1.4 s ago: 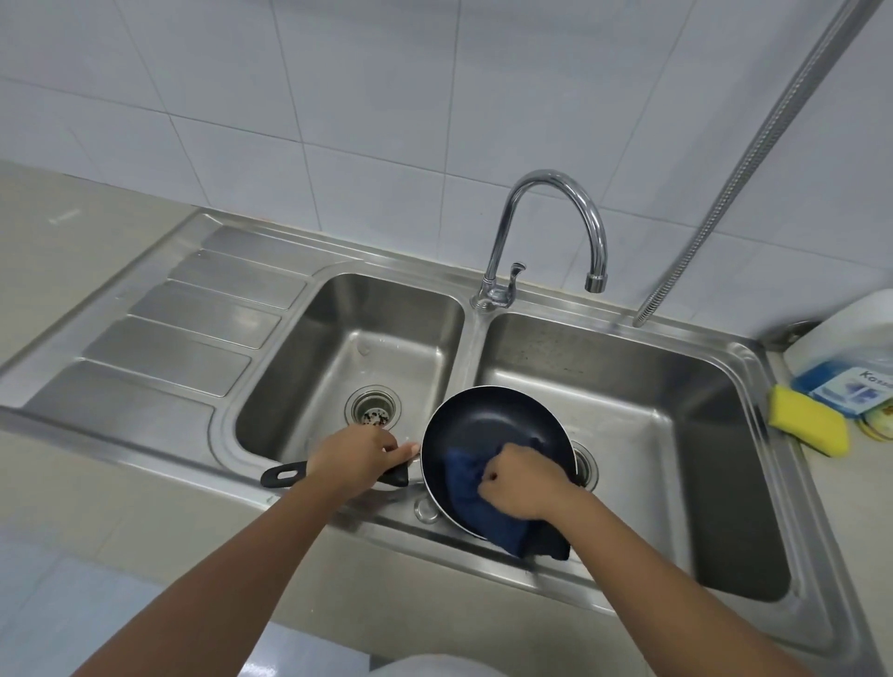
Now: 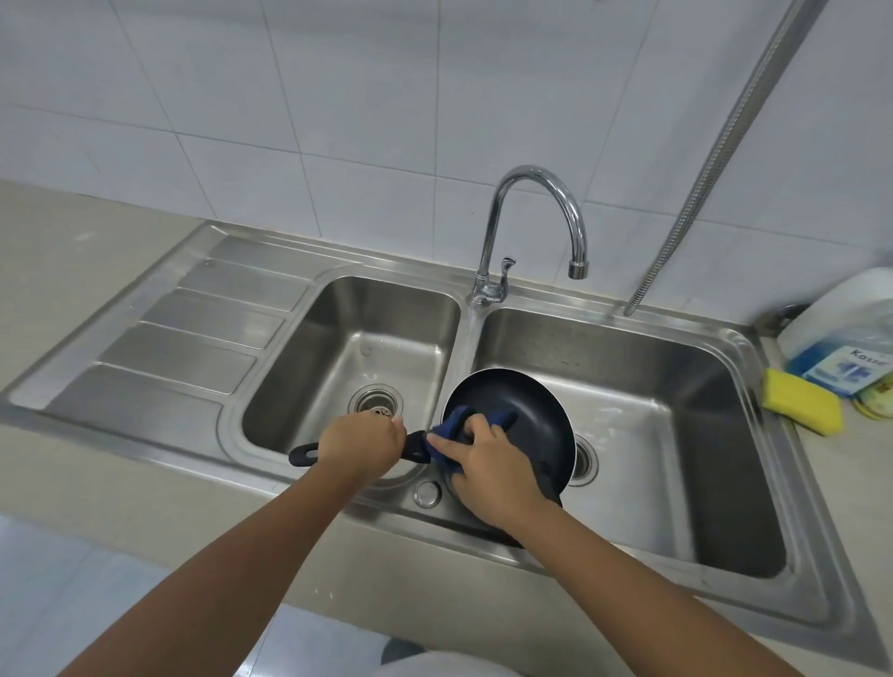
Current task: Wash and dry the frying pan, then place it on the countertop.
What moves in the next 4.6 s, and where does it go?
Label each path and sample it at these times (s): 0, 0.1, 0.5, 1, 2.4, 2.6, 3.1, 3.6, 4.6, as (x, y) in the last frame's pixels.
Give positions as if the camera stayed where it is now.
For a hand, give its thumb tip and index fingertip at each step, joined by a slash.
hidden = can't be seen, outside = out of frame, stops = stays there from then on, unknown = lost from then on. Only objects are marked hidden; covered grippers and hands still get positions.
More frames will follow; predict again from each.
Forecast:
black frying pan: (507, 440) (508, 439) (498, 437) (476, 441) (522, 440) (574, 412) (695, 401) (721, 391) (793, 360)
blue and black cloth: (472, 436) (476, 457) (480, 405) (502, 461) (528, 451) (624, 418) (731, 393) (737, 396) (857, 393)
left hand: (391, 417)/(382, 431) (397, 417)/(380, 439) (405, 441)/(361, 473) (389, 426)/(334, 446) (418, 479)/(400, 456) (497, 445)/(468, 432) (635, 445)/(592, 461) (646, 457)/(613, 490) (703, 448)/(682, 490)
right hand: (452, 464)/(428, 429) (473, 487)/(442, 459) (484, 401)/(488, 375) (517, 462)/(493, 476) (553, 450)/(544, 417) (654, 427)/(656, 392) (755, 391)/(769, 356) (751, 415)/(752, 386) outside

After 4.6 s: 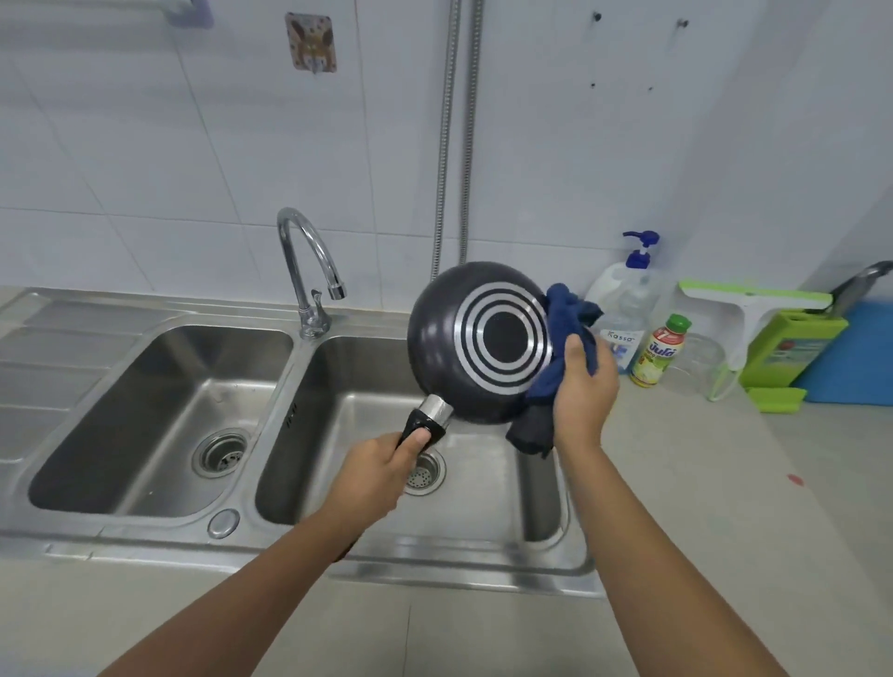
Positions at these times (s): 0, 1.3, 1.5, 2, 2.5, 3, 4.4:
black frying pan: (483, 342) (565, 406) (610, 421) (851, 524) outside outside (876, 438)
blue and black cloth: (557, 363) (676, 538) stops
left hand: (422, 428)/(409, 468) (476, 475)/(452, 471) (510, 486)/(486, 479) (697, 541)/(671, 548) outside outside outside
right hand: (571, 337)/(581, 328) (633, 474)/(652, 468) (636, 471)/(677, 460) (877, 620)/outside outside outside outside

